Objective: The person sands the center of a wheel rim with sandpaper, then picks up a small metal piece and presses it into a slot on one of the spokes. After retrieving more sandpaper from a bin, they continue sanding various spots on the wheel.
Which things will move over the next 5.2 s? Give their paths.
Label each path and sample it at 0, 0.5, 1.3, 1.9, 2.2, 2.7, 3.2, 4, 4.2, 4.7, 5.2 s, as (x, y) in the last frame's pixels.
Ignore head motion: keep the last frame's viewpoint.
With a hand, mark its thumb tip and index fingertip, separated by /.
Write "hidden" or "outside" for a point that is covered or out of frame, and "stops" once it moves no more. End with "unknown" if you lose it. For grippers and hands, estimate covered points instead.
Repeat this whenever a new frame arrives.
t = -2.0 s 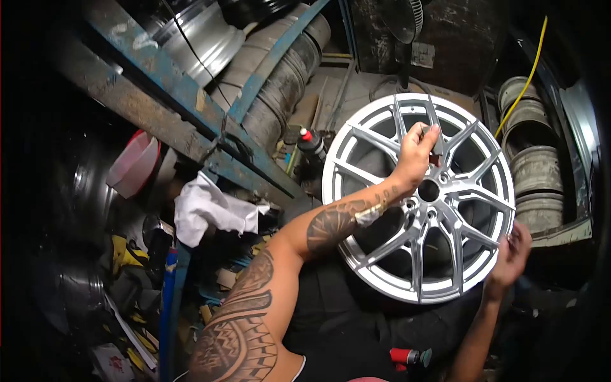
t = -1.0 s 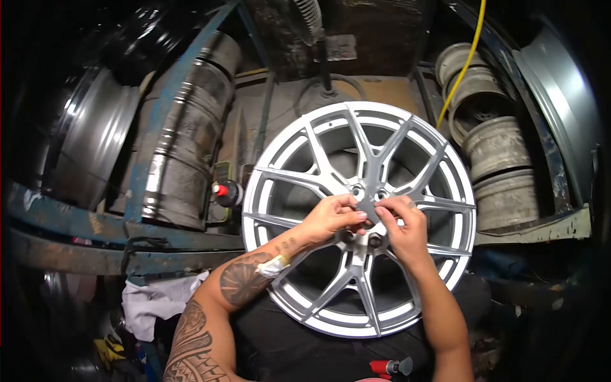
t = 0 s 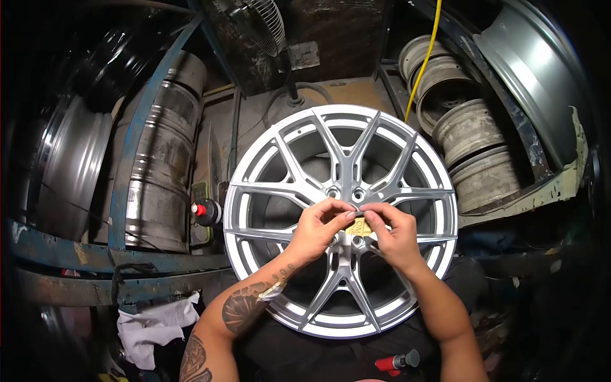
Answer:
small gray and yellow sandpaper piece: (358, 224) (354, 231) (350, 236) (349, 233) (349, 230) (348, 230) (348, 224) (352, 234) (352, 233) (352, 227) (359, 220)
left hand: (350, 215)/(351, 209) (347, 219)/(348, 215) (348, 223)/(345, 221) (348, 221)/(342, 217) (348, 219)/(344, 209) (344, 217)/(339, 208) (346, 220)/(346, 213) (356, 225)/(356, 223) stops
right hand: (368, 215)/(364, 210) (362, 219)/(359, 217) (357, 225)/(357, 222) (356, 221)/(355, 223) (354, 225)/(354, 222) (354, 224)/(353, 222) (354, 228)/(356, 221) (357, 250)/(353, 214) (358, 244)/(354, 210) (352, 245)/(358, 212) (355, 236)/(355, 210)

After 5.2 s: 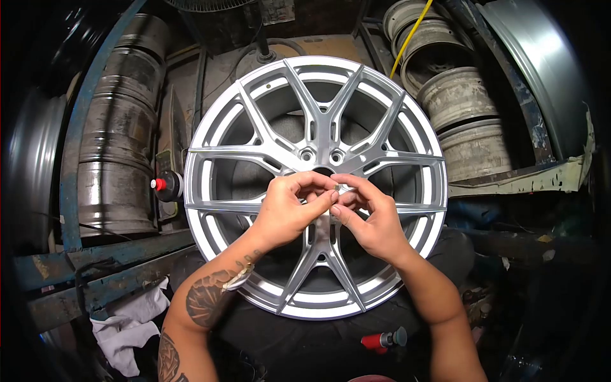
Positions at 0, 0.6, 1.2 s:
small gray and yellow sandpaper piece: (341, 191) (335, 194) (330, 201)
right hand: (336, 210)/(336, 178) (332, 207)/(333, 177) (333, 209)/(329, 190)

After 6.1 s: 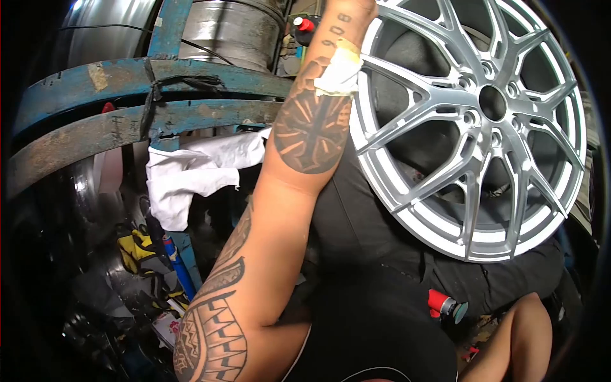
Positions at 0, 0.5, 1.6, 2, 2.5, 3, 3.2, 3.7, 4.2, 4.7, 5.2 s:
small gray and yellow sandpaper piece: hidden hidden hidden (408, 134) (413, 137) (407, 137) (411, 135) (422, 128) (413, 130) stops

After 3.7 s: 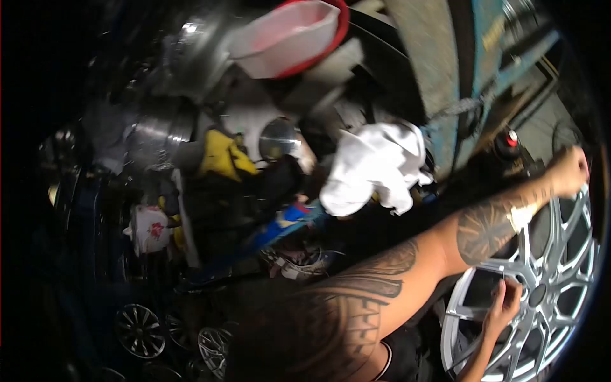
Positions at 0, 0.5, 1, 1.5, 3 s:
left hand: (580, 169)/(579, 174) (578, 191)/(576, 190) (579, 170)/(578, 170) (575, 183)/(575, 181) (578, 202)/(572, 194)

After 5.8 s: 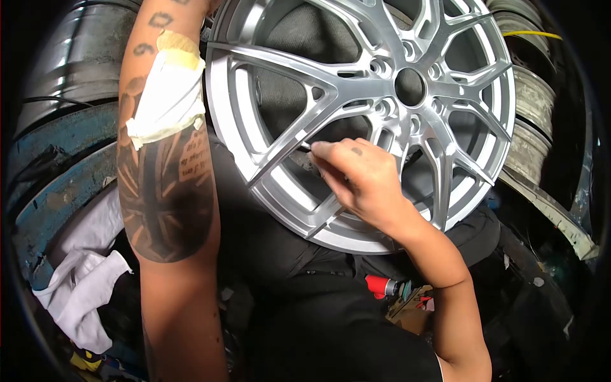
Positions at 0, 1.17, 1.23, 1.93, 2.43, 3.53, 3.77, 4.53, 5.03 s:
small gray and yellow sandpaper piece: hidden hidden (305, 136) (431, 105) (449, 104) (479, 105) (467, 104) (302, 140) (295, 138)

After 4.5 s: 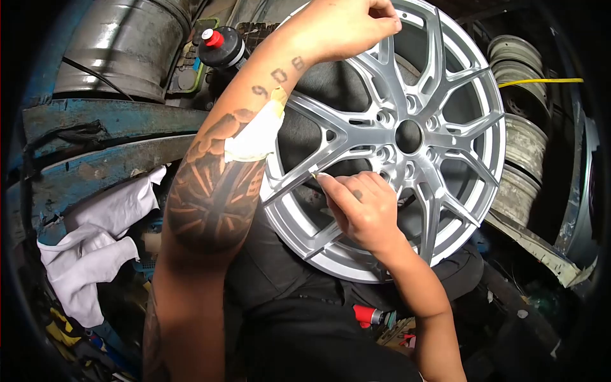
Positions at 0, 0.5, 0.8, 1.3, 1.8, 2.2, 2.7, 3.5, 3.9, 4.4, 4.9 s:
left hand: (397, 24)/(404, 6) (397, 22)/(403, 8) (393, 19)/(393, 9) (390, 37)/(383, 33) (388, 36)/(377, 35) (381, 38)/(378, 39) (377, 43)/(376, 45) (369, 48)/(371, 35) (370, 49)/(375, 38) (369, 54)/(372, 43) (364, 51)/(367, 38)

